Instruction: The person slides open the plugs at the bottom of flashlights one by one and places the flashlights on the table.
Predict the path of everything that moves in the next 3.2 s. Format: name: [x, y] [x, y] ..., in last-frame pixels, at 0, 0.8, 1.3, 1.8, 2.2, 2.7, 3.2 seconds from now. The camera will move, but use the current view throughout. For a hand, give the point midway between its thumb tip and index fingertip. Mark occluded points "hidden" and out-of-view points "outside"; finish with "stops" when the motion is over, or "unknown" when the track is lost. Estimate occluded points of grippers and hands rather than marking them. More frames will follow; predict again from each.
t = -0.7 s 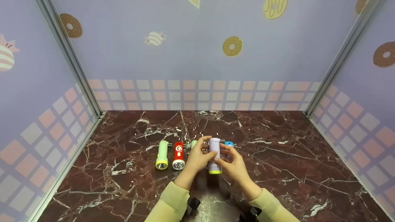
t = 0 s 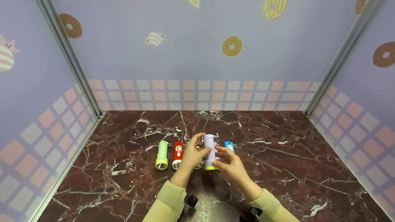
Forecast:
lavender flashlight with yellow rim: [210, 152] [210, 152] [216, 151] [225, 147] [232, 148] [240, 146] [245, 145]
left hand: [206, 139] [207, 139] [212, 138] [221, 134] [229, 133] [235, 136] [240, 143]
right hand: [212, 152] [213, 152] [218, 150] [227, 147] [235, 146] [243, 145] [247, 144]

